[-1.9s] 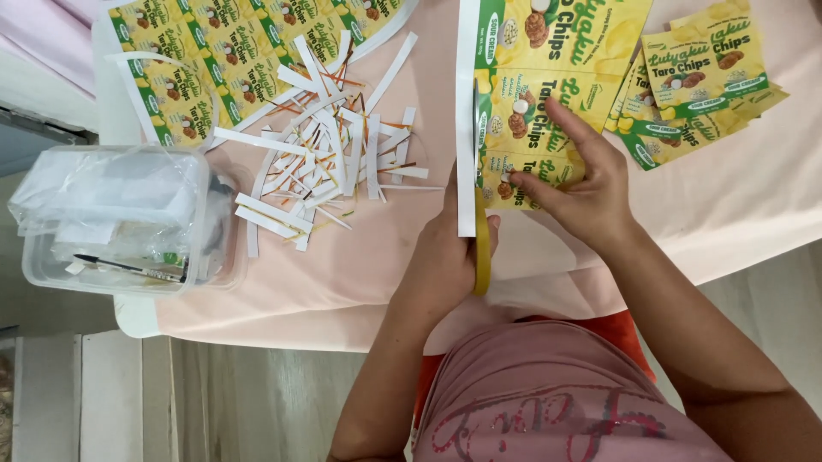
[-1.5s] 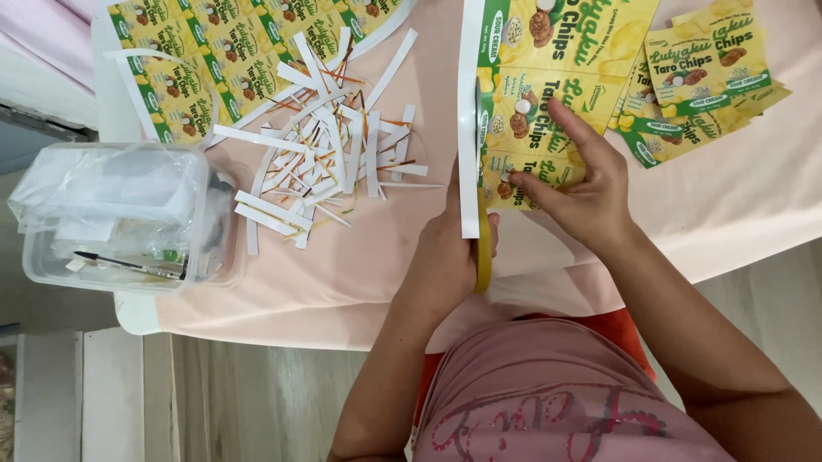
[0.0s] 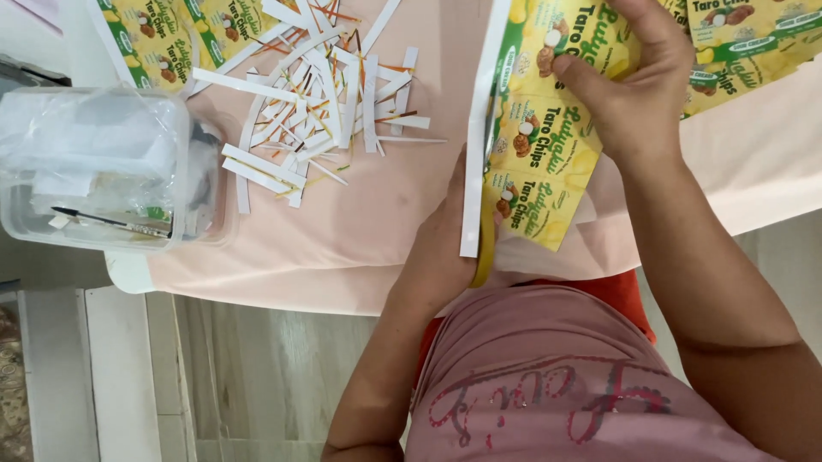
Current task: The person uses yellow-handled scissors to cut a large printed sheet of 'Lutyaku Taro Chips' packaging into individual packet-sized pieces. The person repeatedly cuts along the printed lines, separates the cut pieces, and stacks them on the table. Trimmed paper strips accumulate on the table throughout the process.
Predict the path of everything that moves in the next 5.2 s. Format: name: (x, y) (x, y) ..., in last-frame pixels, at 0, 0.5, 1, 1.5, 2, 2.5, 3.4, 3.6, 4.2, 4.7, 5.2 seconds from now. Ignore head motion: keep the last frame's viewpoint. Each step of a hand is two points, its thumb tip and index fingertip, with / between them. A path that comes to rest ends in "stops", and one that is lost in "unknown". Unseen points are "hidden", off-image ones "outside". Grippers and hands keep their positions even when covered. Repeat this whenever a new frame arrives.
yellow-handled scissors: (487, 212) (476, 206) (473, 205) (476, 197) (476, 203) (476, 206) (477, 203) (479, 201) (470, 186) (475, 180) (475, 180)
printed strip of taro chips labels: (559, 96) (546, 107) (550, 94) (553, 99) (561, 113) (548, 124) (555, 127) (554, 125) (542, 109) (548, 96) (547, 94)
long white paper strip: (479, 122) (469, 126) (478, 106) (466, 125) (472, 134) (468, 138) (470, 140) (471, 138) (460, 134) (467, 127) (466, 131)
left hand: (498, 211)/(471, 138) (492, 215)/(473, 146) (486, 231)/(466, 227) (484, 221)/(457, 147) (487, 221)/(464, 151) (484, 222)/(452, 153) (489, 245)/(457, 154) (488, 250)/(457, 154) (485, 230)/(452, 144) (483, 228)/(456, 133) (474, 228)/(454, 134)
right hand: (550, 56)/outside (554, 73)/(571, 10) (568, 55)/(613, 8) (549, 90)/(576, 34) (599, 64)/(563, 54) (579, 78)/(553, 64) (579, 83)/(548, 68) (580, 82)/(548, 69) (552, 96)/(549, 59) stops

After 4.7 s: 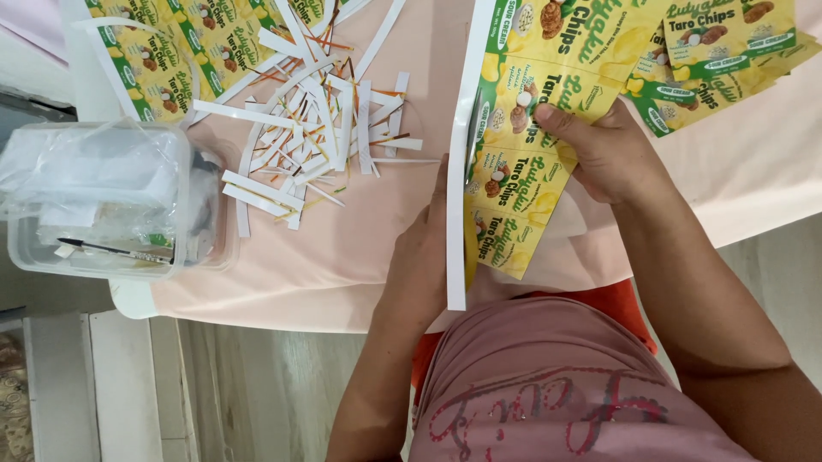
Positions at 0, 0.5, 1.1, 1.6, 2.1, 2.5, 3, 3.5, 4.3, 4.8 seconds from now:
yellow-handled scissors: (467, 199) (468, 199) (466, 189) (467, 191) (468, 185) (480, 186) (477, 176) (476, 180) (472, 162) (470, 149)
printed strip of taro chips labels: (536, 115) (533, 115) (533, 107) (535, 107) (536, 116) (554, 116) (546, 122) (547, 122) (533, 131) (524, 137)
long white paper strip: (459, 148) (457, 151) (452, 153) (454, 155) (453, 164) (468, 166) (465, 169) (464, 171) (456, 202) (453, 206)
left hand: (477, 245)/(448, 154) (469, 245)/(446, 155) (478, 210)/(441, 137) (474, 215)/(445, 139) (484, 192)/(439, 125) (490, 220)/(459, 128) (481, 217)/(456, 126) (485, 222)/(456, 130) (483, 200)/(453, 106) (484, 166)/(443, 83)
right hand: (542, 112)/(534, 79) (539, 113)/(532, 76) (528, 122)/(522, 90) (531, 122)/(522, 92) (511, 127)/(510, 112) (584, 52)/(591, 24) (568, 56)/(578, 26) (568, 57)/(577, 27) (548, 75)/(545, 59) (531, 85)/(528, 70)

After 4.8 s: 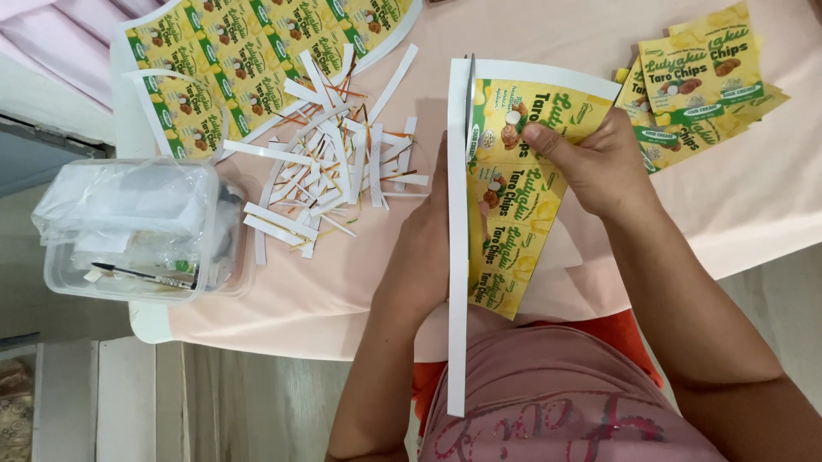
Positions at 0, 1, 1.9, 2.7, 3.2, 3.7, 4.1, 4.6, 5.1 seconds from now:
yellow-handled scissors: (471, 186) (419, 101) (405, 168) (296, 145) (316, 112) (349, 109) (488, 216) (481, 212) (478, 209)
printed strip of taro chips labels: (520, 176) (472, 137) (561, 70) (446, 116) (451, 152) (610, 82) (662, 78) (639, 86) (632, 87)
long white paper strip: (457, 237) (406, 140) (383, 150) stops
short white paper strip: hidden hidden hidden hidden hidden hidden (492, 82) (476, 95) (470, 95)
left hand: (484, 201)/(448, 129) (413, 103)/(405, 56) (431, 156)/(414, 150) (332, 132)/(285, 124) (351, 70)/(311, 59) (388, 103)/(334, 65) (508, 232)/(470, 167) (496, 228)/(456, 167) (493, 225)/(456, 165)
right hand: (525, 131)/(523, 119) (485, 57)/(484, 54) (710, 83)/(678, 24) (572, 174)/(586, 124) (526, 247)/(512, 237) (537, 141)/(538, 130) (515, 106)/(536, 93) (496, 115)/(518, 92) (492, 117)/(511, 95)

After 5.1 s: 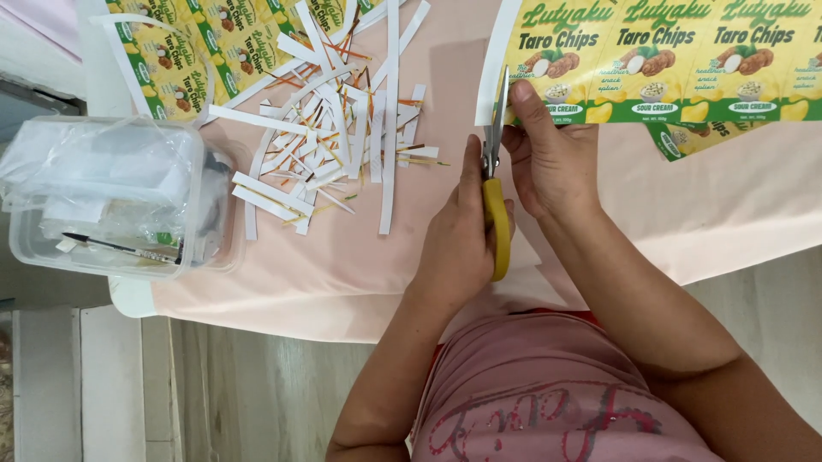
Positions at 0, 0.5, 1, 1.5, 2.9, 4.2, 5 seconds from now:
yellow-handled scissors: (492, 189) (490, 190) (490, 189) (482, 175) (476, 172) (407, 144) (402, 172)
printed strip of taro chips labels: (681, 58) (682, 57) (701, 43) (676, 49) (668, 72) (594, 29) (414, 86)
short white paper strip: (493, 59) (492, 56) (491, 44) (468, 73) (454, 103) hidden hidden
left hand: (507, 206)/(471, 139) (503, 208)/(469, 139) (502, 211)/(472, 147) (503, 190)/(459, 129) (510, 186)/(476, 154) (432, 152)/(414, 129) (426, 132)/(385, 111)
right hand: (517, 86)/(538, 61) (516, 87)/(535, 64) (516, 74)/(530, 59) (493, 97)/(504, 72) (478, 125)/(490, 98) (505, 150)/(506, 114) (518, 127)/(563, 54)

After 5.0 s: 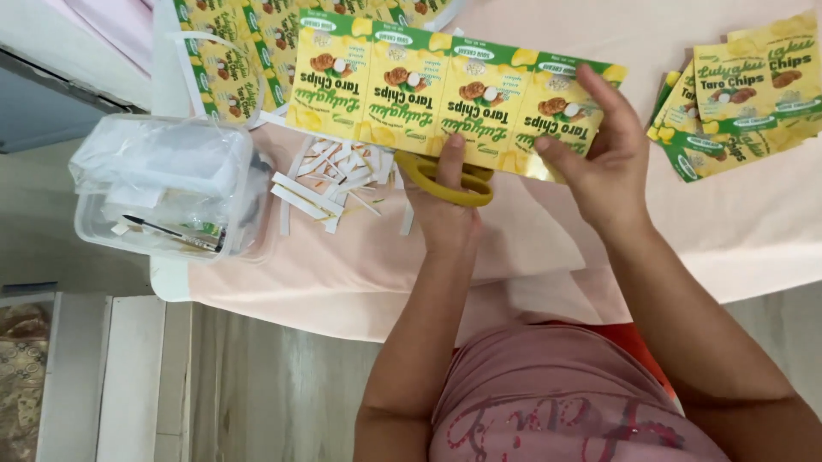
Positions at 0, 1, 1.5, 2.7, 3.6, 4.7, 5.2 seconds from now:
yellow-handled scissors: (430, 173) (528, 204) (526, 204) (522, 205) (525, 196) (524, 179) (521, 178)
printed strip of taro chips labels: (447, 96) (476, 70) (475, 72) (477, 66) (472, 105) (468, 118) (468, 124)
single taro chips label: hidden hidden hidden hidden (584, 107) (558, 109) (554, 114)
left hand: (456, 137)/(419, 118) (541, 229)/(511, 162) (540, 231)/(512, 162) (532, 227)/(509, 167) (545, 219)/(515, 171) (542, 193)/(531, 189) (538, 193)/(527, 189)
right hand: (540, 137)/(585, 72) (578, 114)/(631, 46) (575, 114)/(629, 44) (568, 114)/(619, 43) (544, 140)/(565, 80) (531, 146)/(548, 85) (529, 152)/(546, 90)

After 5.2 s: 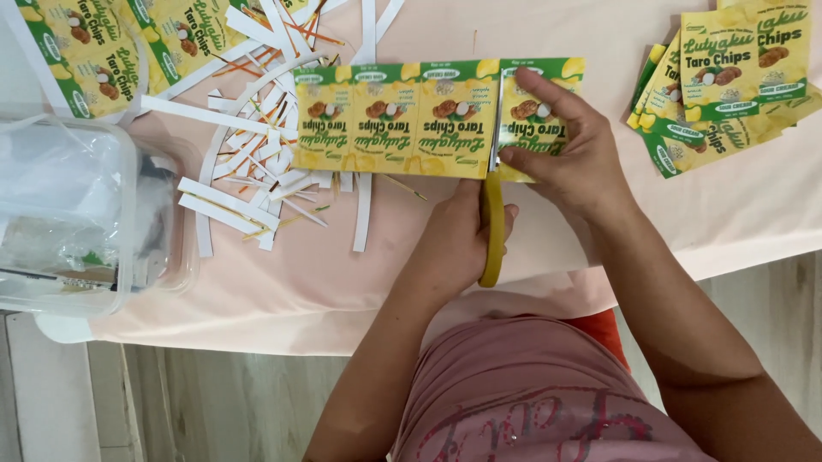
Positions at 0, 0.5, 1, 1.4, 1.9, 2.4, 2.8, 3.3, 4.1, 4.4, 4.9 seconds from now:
yellow-handled scissors: (493, 187) (493, 181) (478, 180) (477, 196) (444, 218) (430, 223) (398, 206) (422, 147) (535, 212) (529, 208) (527, 206)
printed strip of taro chips labels: (426, 118) (425, 122) (386, 121) (386, 121) (386, 121) (384, 122) (476, 81) (635, 121) (776, 89) stops
single taro chips label: (538, 119) (537, 126) (563, 109) (641, 88) (687, 88) (738, 88) (738, 88) hidden hidden hidden hidden
left hand: (515, 209)/(500, 199) (516, 204)/(505, 201) (507, 207)/(481, 142) (507, 221)/(484, 162) (476, 241)/(454, 190) (465, 244)/(435, 190) (441, 221)/(389, 169) (480, 172)/(409, 101) (556, 241)/(519, 156) (548, 237)/(516, 152) (547, 234)/(514, 151)
right hand: (501, 154)/(521, 76) (500, 161)/(516, 82) (565, 122)/(563, 59) (649, 91)/(668, 50) (741, 57)/(725, 43) (450, 106)/(474, 78) (520, 98)/(531, 82) (511, 224)/(510, 179) (592, 87)/(616, 60) stops

